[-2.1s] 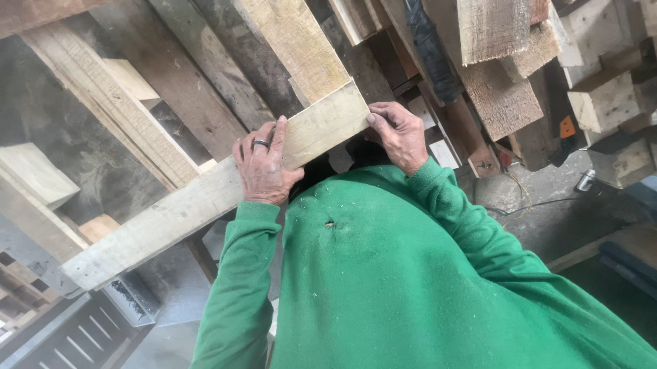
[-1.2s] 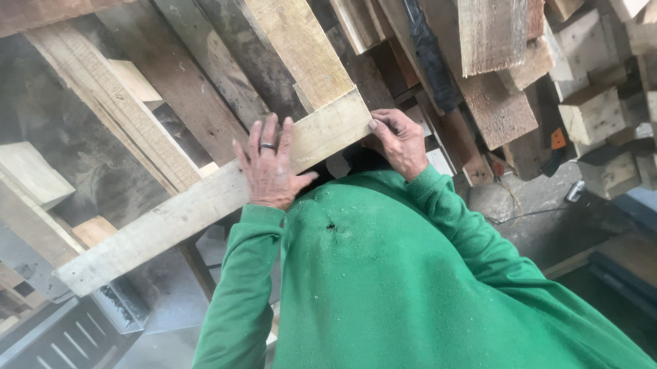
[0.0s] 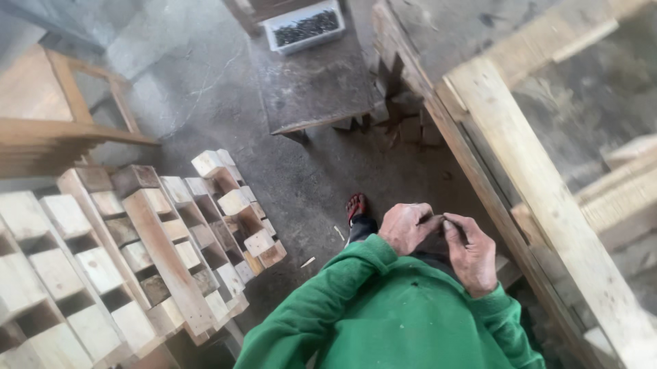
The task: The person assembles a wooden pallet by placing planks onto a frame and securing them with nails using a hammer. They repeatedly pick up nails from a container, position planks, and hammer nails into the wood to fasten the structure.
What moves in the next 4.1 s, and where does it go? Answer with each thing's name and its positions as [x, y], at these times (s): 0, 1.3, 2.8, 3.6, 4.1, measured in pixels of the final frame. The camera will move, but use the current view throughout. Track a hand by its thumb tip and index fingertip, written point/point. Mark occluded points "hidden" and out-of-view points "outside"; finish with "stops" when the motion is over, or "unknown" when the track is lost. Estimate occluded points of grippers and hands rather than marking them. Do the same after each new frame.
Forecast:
left hand: [441, 222]/[435, 221] [308, 45]/[310, 45] [294, 7]/[309, 17] [283, 27]/[291, 22] [290, 14]/[301, 26]
right hand: [449, 227]/[449, 218] [319, 28]/[319, 25] [310, 30]/[312, 31] [319, 37]/[318, 39] [319, 27]/[322, 29]

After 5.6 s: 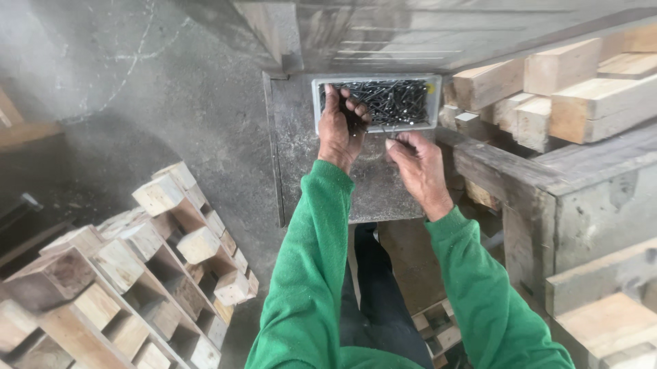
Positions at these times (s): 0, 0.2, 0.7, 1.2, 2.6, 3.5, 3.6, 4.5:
handful of dark nails: [353, 117] [368, 121] [432, 197] outside hidden outside outside outside
left hand: [326, 86]/[345, 95] [345, 93]/[365, 103] [415, 154]/[432, 167] [557, 362]/outside outside outside outside outside
right hand: [391, 145]/[392, 146] [379, 141]/[383, 129] [434, 227]/[443, 223] outside outside outside outside outside

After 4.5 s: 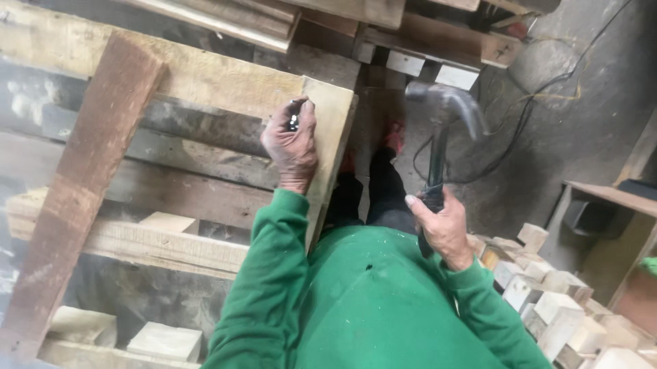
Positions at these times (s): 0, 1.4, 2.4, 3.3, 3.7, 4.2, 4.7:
claw hammer with black grip: [437, 159] [404, 156] [566, 229] [614, 185] [375, 148] [394, 137] [396, 149]
handful of dark nails: [295, 116] [322, 108] [279, 105] [276, 106] [261, 95] [266, 96] [297, 189]
left hand: [307, 105]/[306, 98] [329, 99]/[324, 76] [282, 95]/[273, 80] [271, 88]/[277, 90] [270, 86]/[269, 86] [274, 86]/[275, 87] [272, 181]/[270, 179]
right hand: [407, 198]/[414, 196] [392, 194]/[401, 193] [459, 197]/[445, 175] [508, 178]/[486, 163] [389, 174]/[394, 180] [411, 166]/[418, 160] [425, 170]/[428, 172]

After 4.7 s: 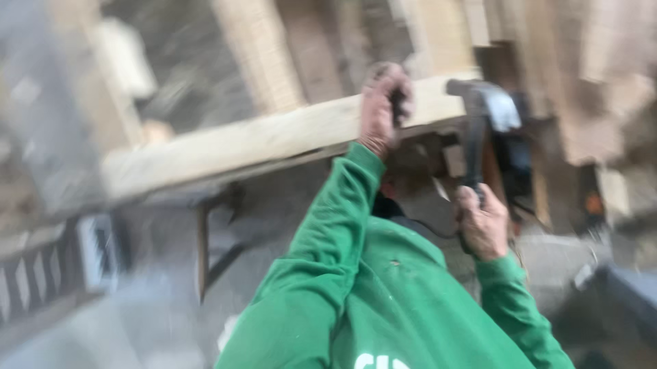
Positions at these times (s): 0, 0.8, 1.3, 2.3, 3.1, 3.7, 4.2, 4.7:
claw hammer with black grip: [474, 154] [247, 188] [217, 183] [146, 155] [187, 165] [175, 137] [177, 145] [183, 187]
handful of dark nails: [395, 100] [106, 189] [115, 176] [104, 200] [126, 190] [124, 192] [126, 195] [130, 188]
left hand: [397, 75]/[394, 74] [109, 176]/[113, 175] [112, 164]/[111, 164] [99, 185]/[110, 182] [125, 184]/[129, 180] [125, 185]/[128, 181] [127, 189]/[133, 186] [134, 187]/[136, 184]
right hand: [465, 187]/[458, 194] [255, 216]/[266, 220] [226, 211]/[242, 214] [162, 186]/[187, 182] [191, 167]/[213, 190] [178, 134]/[193, 157] [177, 138]/[192, 162] [190, 207]/[216, 210]

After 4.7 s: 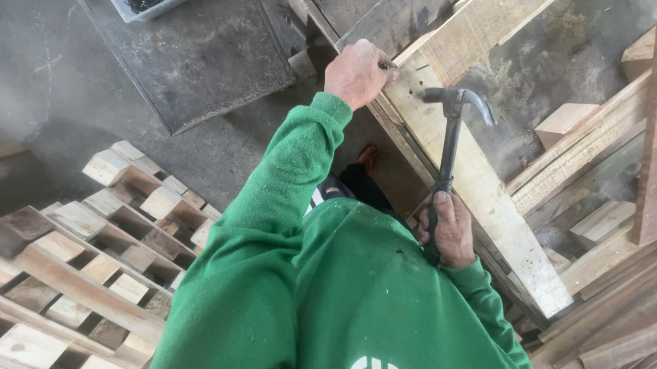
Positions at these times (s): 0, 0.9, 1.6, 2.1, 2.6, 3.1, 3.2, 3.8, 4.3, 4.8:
claw hammer with black grip: [448, 164] [472, 160] [447, 147] outside outside [503, 122] outside [456, 140] [419, 211] [414, 261]
handful of dark nails: [386, 65] [385, 65] hidden hidden hidden hidden hidden hidden [362, 15] [378, 149]
left hand: [397, 76]/[392, 69] [398, 75]/[395, 71] [378, 21]/[371, 41] [369, 23]/[362, 36] [366, 20]/[357, 31] [368, 27]/[360, 36] [369, 14]/[358, 23] [369, 15]/[361, 23] [380, 8]/[371, 16] [394, 126]/[405, 122]
right hand: [443, 193]/[431, 203] [460, 187]/[442, 196] [442, 191]/[436, 196] [645, 217]/[637, 190] [628, 176]/[609, 156] [499, 170]/[487, 168] [631, 173]/[573, 170] [436, 179]/[430, 181] [401, 241]/[392, 243] [404, 293]/[397, 290]

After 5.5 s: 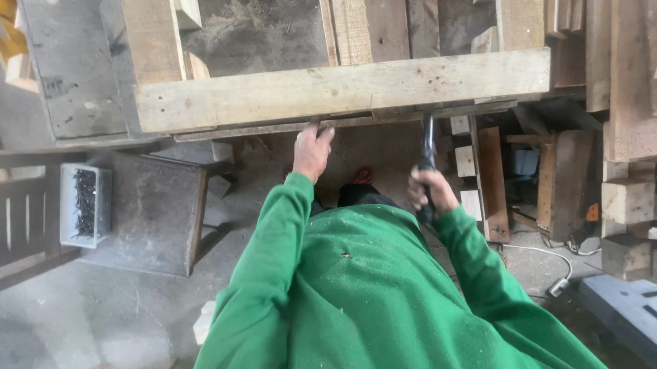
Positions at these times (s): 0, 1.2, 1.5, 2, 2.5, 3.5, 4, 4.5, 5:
claw hammer with black grip: [427, 154] [401, 119] [425, 158] [358, 201] [324, 170] [458, 123] [505, 113] [368, 136] [354, 150]
handful of dark nails: [319, 129] [304, 65] [310, 44] hidden hidden hidden hidden [305, 40] [297, 36]
left hand: [332, 128]/[327, 132] [315, 59]/[313, 65] [326, 46]/[311, 54] [334, 58]/[328, 69] [334, 61]/[330, 72] [330, 59]/[324, 66] [331, 61]/[322, 72] [314, 42]/[315, 48] [308, 23]/[309, 26]
right hand: [417, 175]/[419, 178] [399, 137]/[396, 138] [420, 177]/[418, 181] [362, 243]/[372, 225] [329, 205]/[343, 188] [431, 166]/[432, 172] [494, 110]/[492, 133] [356, 176]/[347, 181] [340, 181]/[334, 186]

